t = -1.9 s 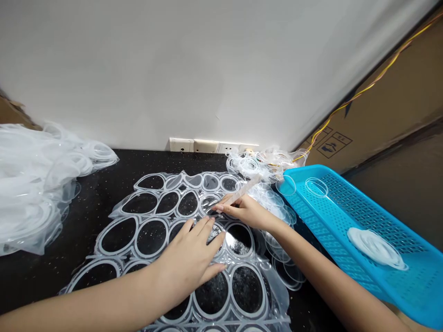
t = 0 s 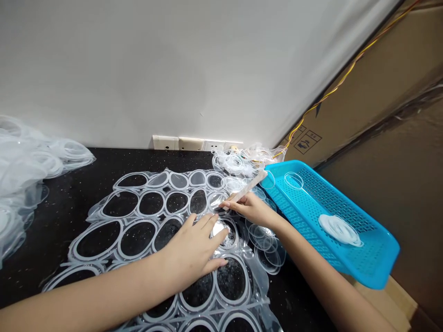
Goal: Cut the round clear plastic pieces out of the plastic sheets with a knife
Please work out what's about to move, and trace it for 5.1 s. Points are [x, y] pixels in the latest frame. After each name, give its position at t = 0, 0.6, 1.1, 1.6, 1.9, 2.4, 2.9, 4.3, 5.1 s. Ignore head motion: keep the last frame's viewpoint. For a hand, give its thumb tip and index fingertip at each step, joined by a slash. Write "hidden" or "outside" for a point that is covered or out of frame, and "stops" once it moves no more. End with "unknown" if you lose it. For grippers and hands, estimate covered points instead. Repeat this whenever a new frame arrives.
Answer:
white-handled knife: [246, 189] [248, 192] [248, 192] [240, 228] [260, 198] [271, 179] [225, 169] [218, 199] [239, 164]
round clear plastic piece: [217, 201] [217, 201] [217, 201] [217, 201] [229, 190] [245, 188] hidden hidden hidden
left hand: [226, 261]/[226, 230] [225, 261]/[225, 230] [225, 260]/[225, 230] [226, 260]/[226, 231] [227, 264]/[228, 233] [226, 238]/[227, 213] [213, 227]/[212, 201] [215, 231]/[215, 207] [215, 224]/[213, 195]
right hand: [222, 204]/[219, 209] [222, 205]/[219, 209] [223, 206]/[220, 209] [219, 224]/[213, 218] [230, 196]/[222, 194] [251, 179]/[248, 184] [204, 182]/[202, 184] [202, 192]/[196, 188] [220, 174]/[218, 178]

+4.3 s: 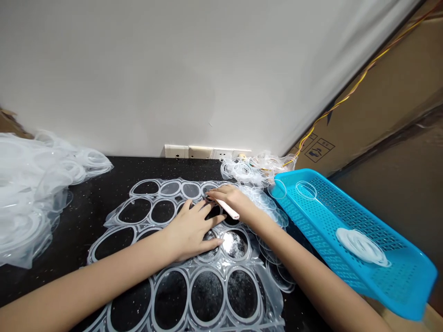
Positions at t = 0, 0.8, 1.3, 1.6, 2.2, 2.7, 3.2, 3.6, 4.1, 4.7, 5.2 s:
white-handled knife: [227, 208] [249, 173] [250, 177] [248, 179] [253, 182] [262, 168] [210, 175] [210, 174] [207, 205] [215, 167] [246, 159]
round clear plastic piece: [225, 190] [225, 190] [225, 190] [225, 190] [231, 177] [249, 180] hidden hidden hidden hidden hidden
round clear plastic piece: [190, 190] [190, 190] [190, 190] [190, 190] [190, 190] [190, 190] [190, 190] [190, 190] [190, 190] [196, 171] [238, 176]
left hand: [224, 241]/[225, 217] [225, 235]/[222, 204] [233, 242]/[232, 214] [235, 240]/[234, 214] [237, 246]/[235, 218] [233, 231]/[233, 208] [200, 237]/[200, 211] [202, 242]/[201, 212] [201, 244]/[200, 213] [200, 247]/[203, 214] [184, 210]/[184, 196]
right hand: [211, 201]/[205, 197] [229, 183]/[227, 187] [230, 192]/[226, 195] [229, 195]/[226, 196] [236, 179]/[228, 177] [250, 170]/[249, 175] [189, 187]/[187, 191] [190, 188]/[187, 193] [187, 204]/[182, 203] [198, 165]/[193, 164] [233, 171]/[237, 178]

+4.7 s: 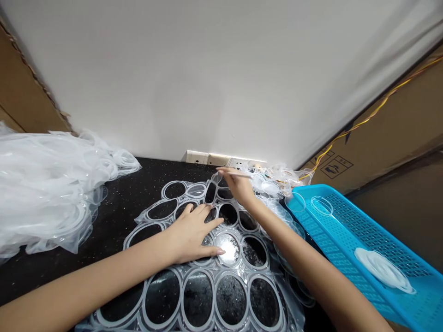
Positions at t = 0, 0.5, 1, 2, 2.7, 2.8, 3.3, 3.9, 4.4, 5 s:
white-handled knife: [237, 175] [267, 171] [213, 179] [212, 191] [214, 186] [214, 186] [212, 194] [218, 169] [276, 190] [335, 240]
clear plastic sheet of rings: [202, 249] [202, 249] [202, 249] [202, 249] [202, 249] [202, 249] [202, 249] [202, 249] [202, 249] [188, 243]
round clear plastic piece: [217, 178] [257, 186] hidden hidden hidden hidden hidden hidden hidden hidden
round clear plastic piece: [196, 191] [196, 191] [196, 191] [196, 191] [196, 191] [196, 191] [196, 191] [205, 166] [257, 198] hidden
left hand: [224, 251]/[224, 219] [211, 214]/[207, 201] [211, 238]/[205, 214] [215, 243]/[208, 217] unknown
right hand: [221, 172]/[215, 171] [253, 181]/[257, 188] [192, 191]/[192, 198] [193, 200]/[189, 203] [192, 196]/[190, 201] [192, 196]/[189, 202] [192, 201]/[187, 204] [209, 162]/[202, 159] [255, 190]/[253, 195] [302, 242]/[285, 248]

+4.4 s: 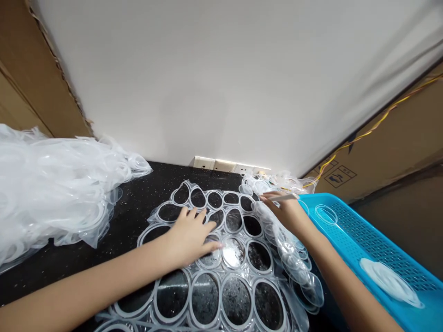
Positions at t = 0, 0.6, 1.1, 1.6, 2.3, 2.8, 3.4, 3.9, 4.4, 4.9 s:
white-handled knife: [281, 197] [338, 248] [341, 246] outside outside outside hidden hidden hidden outside
clear plastic sheet of rings: [209, 254] [194, 246] [194, 261] [201, 280] stops
thin clear plastic ring: hidden hidden hidden hidden hidden hidden hidden hidden outside [310, 321]
left hand: [223, 243]/[217, 222] [179, 186]/[172, 186] [193, 211]/[181, 192] outside outside outside outside outside outside outside
right hand: [261, 196]/[258, 202] [305, 248]/[290, 254] [306, 247]/[299, 253] outside outside outside outside outside outside [330, 307]/[308, 289]

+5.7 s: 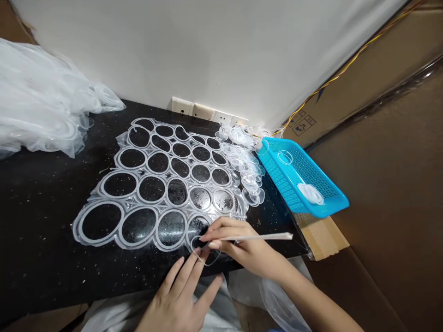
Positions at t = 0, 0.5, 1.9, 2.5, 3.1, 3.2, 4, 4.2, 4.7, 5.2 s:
white-handled knife: [251, 238] [250, 240] [236, 304] [232, 283] [256, 221] [272, 216] [208, 227] [208, 227] [209, 228] [186, 303]
thin clear plastic ring: hidden hidden [210, 241] [198, 235] [198, 231] [223, 228] hidden hidden hidden hidden
left hand: [211, 293]/[220, 272] [207, 292]/[219, 275] [211, 296]/[217, 273] [211, 301]/[217, 274] [207, 295]/[219, 272] [203, 299]/[216, 281] [178, 295]/[183, 268] [178, 292]/[183, 267] [177, 291]/[183, 268] [176, 298]/[182, 272]
right hand: [216, 235]/[204, 235] [214, 241]/[200, 239] [204, 270]/[195, 252] [198, 245]/[191, 230] [215, 222]/[205, 221] [231, 214]/[220, 215] [172, 241]/[164, 246] [172, 242]/[163, 247] [173, 241]/[165, 246] [162, 271]/[157, 249]

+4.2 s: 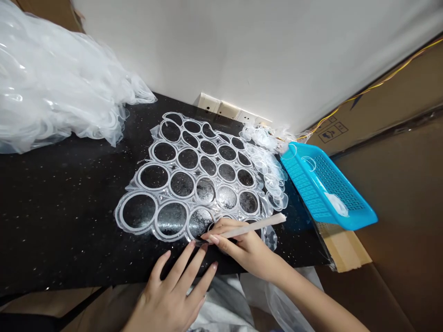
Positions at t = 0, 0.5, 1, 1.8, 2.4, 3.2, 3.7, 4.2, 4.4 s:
white-handled knife: [247, 229] [248, 230] [231, 300] [254, 257] [289, 202] [213, 219] [185, 292] [197, 269] [208, 233]
thin clear plastic ring: hidden hidden [213, 234] [206, 221] [231, 211] hidden hidden hidden hidden
left hand: [211, 286]/[216, 264] [210, 285]/[215, 264] [211, 292]/[214, 268] [211, 295]/[217, 263] [201, 297]/[213, 274] [183, 290]/[186, 259] [176, 286]/[185, 260] [178, 282]/[186, 253] [178, 280]/[186, 251]
right hand: [211, 238]/[201, 242] [213, 238]/[202, 242] [204, 265]/[195, 244] [217, 215]/[208, 206] [253, 195]/[237, 193] [174, 230]/[166, 236] [165, 260]/[157, 238] [171, 221]/[161, 208] [168, 219]/[156, 211]

